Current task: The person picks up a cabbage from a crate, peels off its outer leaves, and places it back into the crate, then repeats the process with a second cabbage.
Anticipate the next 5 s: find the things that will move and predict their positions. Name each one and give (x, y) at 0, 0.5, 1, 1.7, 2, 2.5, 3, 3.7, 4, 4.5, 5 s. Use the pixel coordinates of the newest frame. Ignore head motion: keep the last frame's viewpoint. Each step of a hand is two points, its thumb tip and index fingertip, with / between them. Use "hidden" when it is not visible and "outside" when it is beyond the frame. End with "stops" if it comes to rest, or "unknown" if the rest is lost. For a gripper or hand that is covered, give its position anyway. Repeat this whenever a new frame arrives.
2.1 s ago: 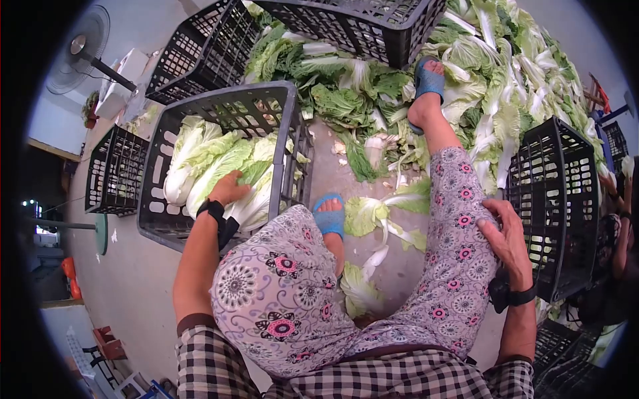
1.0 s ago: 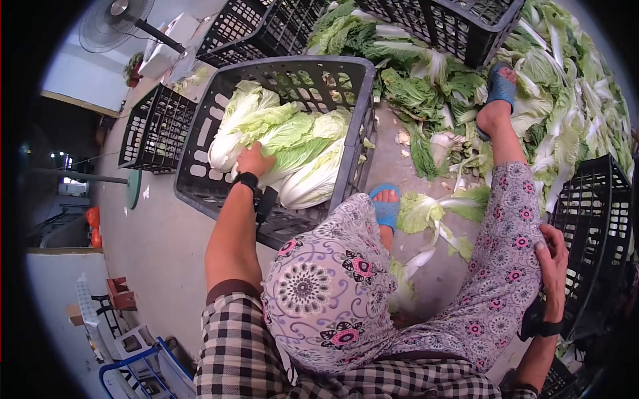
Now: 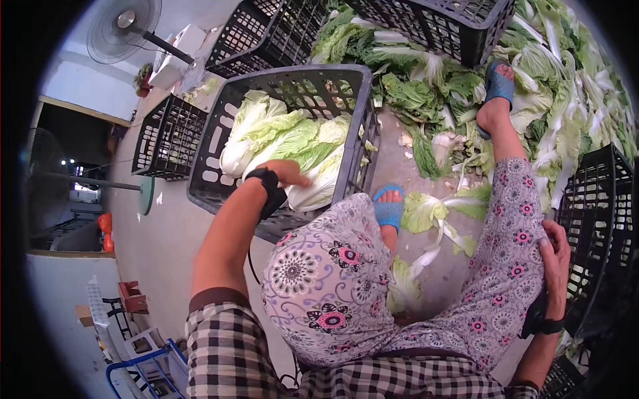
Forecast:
pale napa cabbage: (321, 176) (326, 173) (319, 160) (320, 166) (324, 169) stops
left hand: (310, 189)/(296, 178) (313, 207)/(302, 194) (297, 187)/(289, 182) (312, 179)/(295, 180) (327, 183)/(304, 199) (323, 200)/(304, 166) (317, 204)/(306, 170) (310, 219)/(310, 178) (310, 221)/(316, 185) (313, 223)/(318, 189) (316, 223)/(318, 191)

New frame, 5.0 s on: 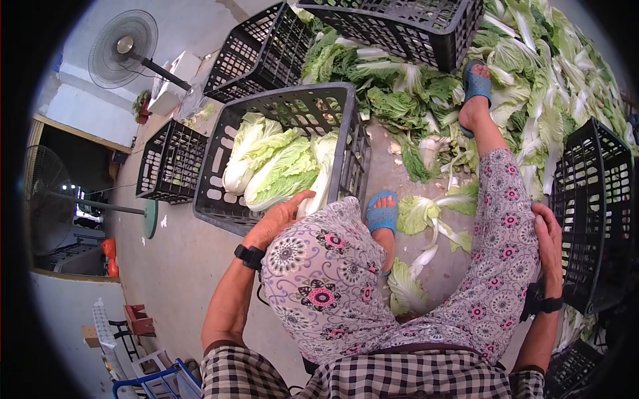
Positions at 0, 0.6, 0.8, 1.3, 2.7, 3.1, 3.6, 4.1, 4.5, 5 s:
pale napa cabbage: (319, 174) (320, 173) (320, 173) (322, 173) hidden (612, 250) hidden hidden hidden hidden
left hand: (314, 225)/(313, 197) (315, 225)/(313, 196) (313, 224)/(312, 197) (309, 228)/(309, 197) (347, 141)/(343, 121) (272, 167)/(264, 153) (283, 192)/(267, 171) (239, 168)/(226, 181) (237, 160)/(238, 174) (240, 152)/(231, 156)
right hand: (539, 217)/(534, 209) (539, 218)/(535, 208) (539, 217)/(535, 208) (530, 229)/(532, 219) unknown

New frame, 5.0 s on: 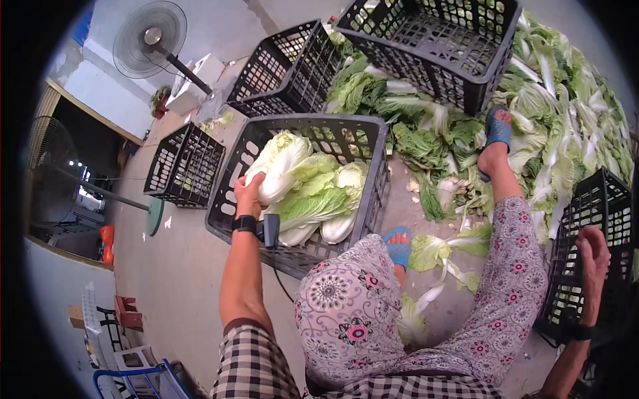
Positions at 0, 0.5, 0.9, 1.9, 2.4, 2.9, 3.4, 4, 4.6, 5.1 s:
napa cabbage with loose pale leaves: (279, 167) (588, 327) (584, 317) hidden hidden (601, 291) (594, 300) stops
left hand: (263, 173)/(252, 175) (458, 296)/(560, 226) (547, 390)/(626, 228) (562, 353)/(557, 282) (553, 347)/(549, 298) (543, 345)/(542, 303) (542, 342)/(550, 297) (273, 190)/(266, 177) (274, 203)/(265, 214) (288, 214)/(279, 215)
right hand: (585, 241)/(585, 230) (550, 290)/(628, 199) (559, 328)/(593, 261) unknown

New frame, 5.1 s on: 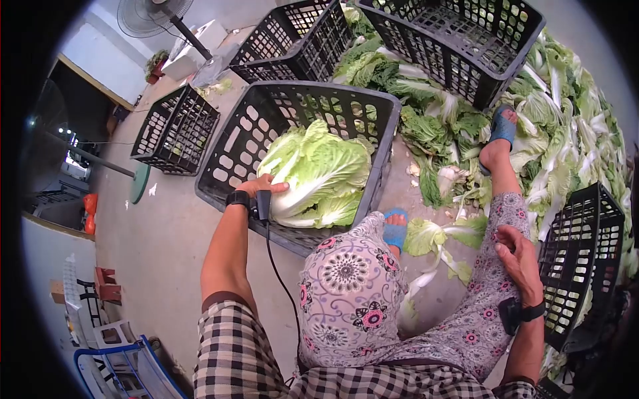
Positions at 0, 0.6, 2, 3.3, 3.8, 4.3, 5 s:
large green napa cabbage: (316, 175) (321, 173) (536, 272) (619, 275) (607, 295) (595, 292) hidden
left hand: (285, 184)/(274, 185) (299, 192)/(283, 172) (553, 285)/(558, 200) (517, 134)/(485, 80) (291, 124)/(292, 121) (304, 128)/(302, 128) (284, 145)/(281, 148)
right hand: (500, 248)/(503, 229) (501, 252)/(503, 232) (575, 279)/(553, 238) unknown

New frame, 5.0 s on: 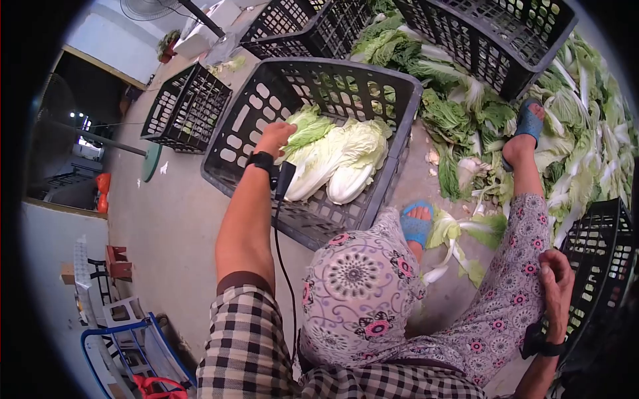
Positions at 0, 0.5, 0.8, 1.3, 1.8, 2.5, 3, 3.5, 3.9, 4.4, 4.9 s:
large white napa cabbage: (316, 164) (316, 164) (318, 160) (324, 165) (334, 153) (595, 306) (579, 309) (569, 276) (578, 283) hidden (604, 298)
left hand: (295, 126)/(292, 128) (294, 159)/(279, 168) (295, 159)/(282, 169) (297, 164)/(295, 182) (308, 142)/(312, 155) (599, 220)/(563, 188) (575, 349)/(608, 227) (602, 335)/(599, 195) unknown

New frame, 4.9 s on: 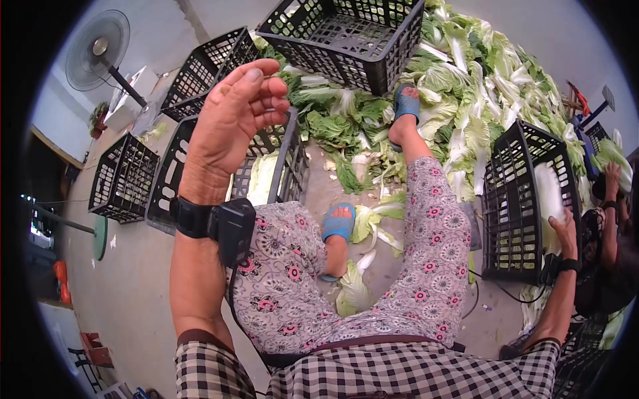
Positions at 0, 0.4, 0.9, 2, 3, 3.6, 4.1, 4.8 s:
large white napa cabbage: (549, 204) (527, 228) hidden hidden hidden hidden hidden hidden
plump pale napa cabbage: (263, 178) (263, 178) (263, 178) (266, 182) (218, 133) (433, 205) (397, 194) (395, 170)
left hand: (254, 70)/(276, 66) (257, 75)/(277, 69) (147, 146)/(161, 136) (271, 201)/(254, 186) (191, 126)/(228, 117) (418, 245)/(407, 187) (401, 201)/(380, 137) (395, 184)/(376, 124)
right hand: (554, 218)/(564, 204) (546, 190)/(548, 176) (436, 225)/(432, 207) (444, 190)/(445, 184) (442, 202)/(457, 173) (455, 224)/(460, 180) (440, 197)/(431, 187) (454, 214)/(475, 155)

